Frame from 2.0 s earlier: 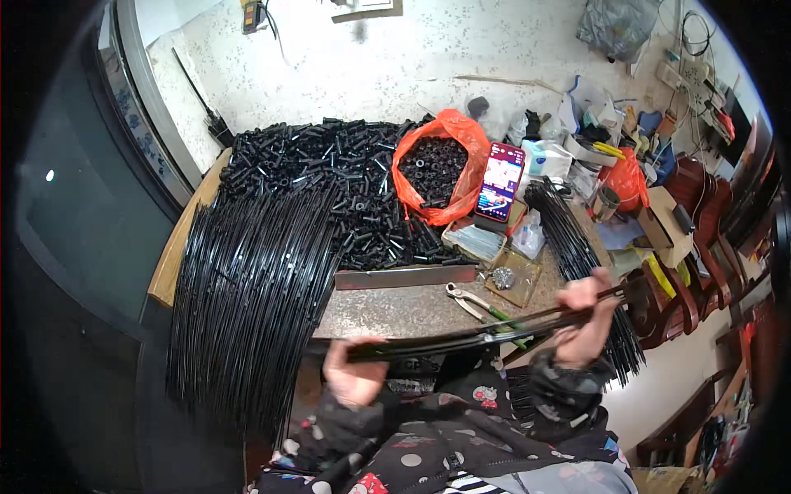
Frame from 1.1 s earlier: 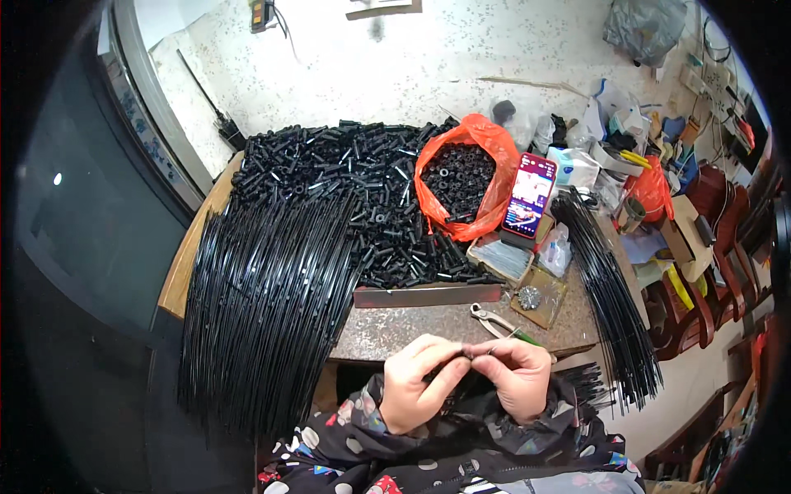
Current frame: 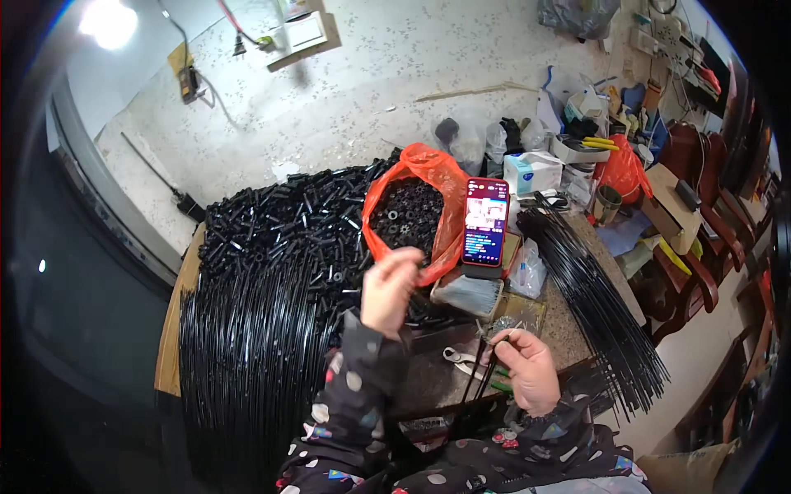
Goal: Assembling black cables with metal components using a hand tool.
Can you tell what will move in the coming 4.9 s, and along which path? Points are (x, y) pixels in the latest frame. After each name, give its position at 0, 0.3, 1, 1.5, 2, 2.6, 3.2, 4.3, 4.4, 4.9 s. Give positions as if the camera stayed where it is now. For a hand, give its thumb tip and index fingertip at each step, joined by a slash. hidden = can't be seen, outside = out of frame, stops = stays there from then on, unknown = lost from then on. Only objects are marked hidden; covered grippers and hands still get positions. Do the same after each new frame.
bundle of black metal ribs: (477, 374) (437, 415) (416, 456) (426, 444) (432, 450) (420, 469) (414, 447) hidden hidden (329, 436)
black plastic ring hub: hidden (440, 377) (413, 419) (433, 406) (434, 410) (420, 459) (411, 436) (344, 427) (339, 438) (326, 428)
green-handled pincers: (478, 369) (478, 369) (478, 369) (478, 369) (478, 369) (478, 369) (478, 369) (436, 419) (430, 436) (427, 428)
left hand: (425, 281)/(432, 266) (442, 393)/(445, 370) (412, 438)/(421, 421) (424, 426)/(417, 413) (436, 432)/(426, 421) (431, 490)/(453, 455) (431, 459)/(431, 437) (329, 422)/(368, 389) (325, 433)/(370, 398) (358, 442)/(372, 408)
right hand: (507, 360)/(502, 356) (463, 406)/(467, 396) (444, 438)/(451, 418) (455, 431)/(441, 415) (450, 437)/(451, 420) (444, 473)/(437, 419) (444, 461)/(445, 451) (505, 460)/(499, 447) (500, 467)/(488, 458) (485, 458)/(475, 440)

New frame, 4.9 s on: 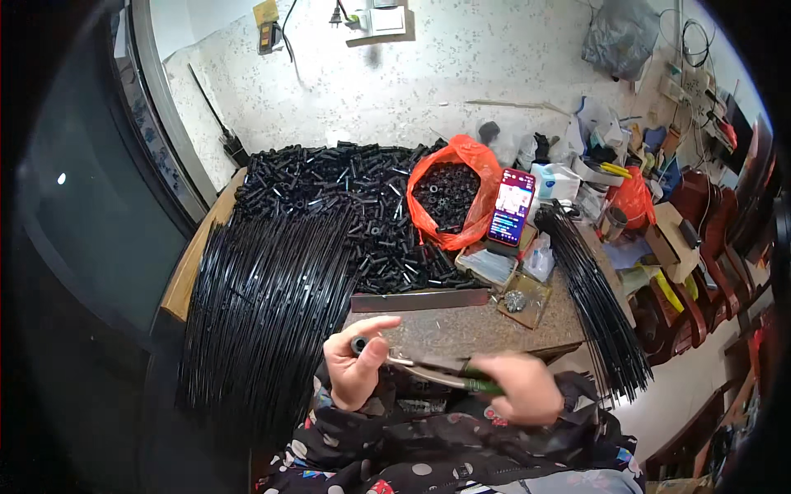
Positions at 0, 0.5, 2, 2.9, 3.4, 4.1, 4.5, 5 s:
bundle of black metal ribs: (361, 353) (385, 356) (385, 361) (408, 363) (433, 374) (449, 374) (438, 382) (409, 365)
black plastic ring hub: (360, 345) (386, 345) (383, 352) (409, 356) (433, 367) (448, 364) (437, 373) (408, 353)
green-handled pincers: (442, 372) (459, 372) (462, 346) (506, 296) (551, 266) (533, 313) (503, 304) (462, 393)
left hand: (393, 356)/(403, 337) (447, 384)/(425, 342) (434, 363)/(416, 337) (453, 377)/(443, 350) (481, 384)/(477, 353) (497, 384)/(469, 330) (479, 391)/(472, 337) (460, 374)/(451, 343)
right hand: (490, 411)/(485, 389) (503, 415)/(498, 396) (484, 383)/(483, 373) (529, 329)/(529, 314) (532, 311)/(540, 304) (475, 378)/(491, 361) (465, 382)/(485, 355) (492, 426)/(467, 406)

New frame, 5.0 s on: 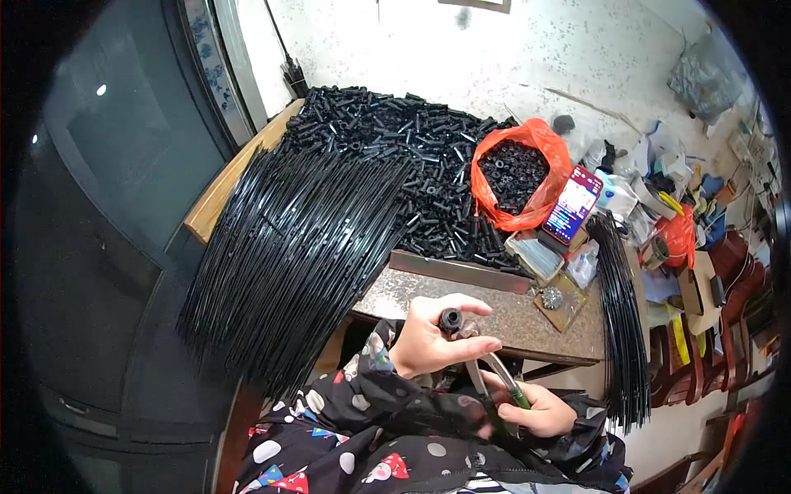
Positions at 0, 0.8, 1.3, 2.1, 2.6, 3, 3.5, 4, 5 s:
bundle of black metal ribs: (449, 332) (420, 321) (413, 317) (580, 331) (619, 300) hidden hidden hidden hidden
black plastic ring hub: (451, 320) (420, 311) (415, 309) hidden hidden hidden hidden hidden hidden
green-handled pincers: (491, 374) (465, 360) (503, 312) (517, 321) stops
left hand: (497, 354)/(497, 321) (471, 340)/(460, 319) (445, 322)/(457, 309) (296, 248)/(359, 194) (419, 352)/(425, 347) (312, 273)/(297, 265) (303, 263)/(294, 262) (304, 274)/(289, 263) (289, 241)/(282, 248)
right hand: (510, 415)/(490, 389) (480, 411)/(480, 366) (506, 357)/(521, 342) (575, 360)/(590, 328) (620, 351)/(642, 321) (633, 344)/(651, 324) (573, 358)/(580, 338) (514, 349)/(506, 332) (515, 348)/(509, 333)

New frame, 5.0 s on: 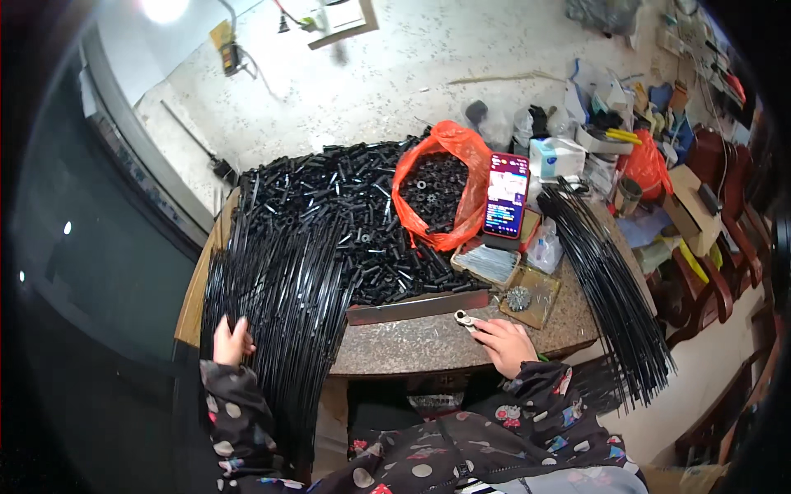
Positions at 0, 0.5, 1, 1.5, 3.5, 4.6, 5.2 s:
bundle of black metal ribs: (237, 284) (246, 194) (367, 231) (367, 243) (402, 289) (442, 334) (424, 330)
left hand: (255, 332)/(252, 340) (296, 208)/(299, 214) (406, 274)/(414, 261) (419, 324)/(431, 322) (435, 326)/(441, 316) (449, 397)/(475, 385) (455, 393)/(471, 369)
right hand: (497, 360)/(485, 348) (507, 354)/(493, 338) (432, 367)/(446, 318) (441, 356)/(430, 360) (442, 387)/(436, 369) (472, 301)/(456, 318) (437, 380)/(432, 373)

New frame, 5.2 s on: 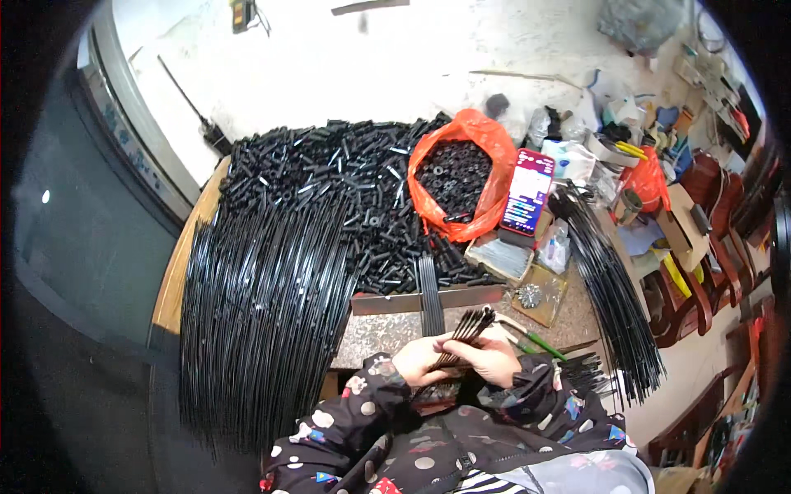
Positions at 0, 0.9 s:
right hand: (452, 375)/(444, 367) (460, 396)/(438, 374)

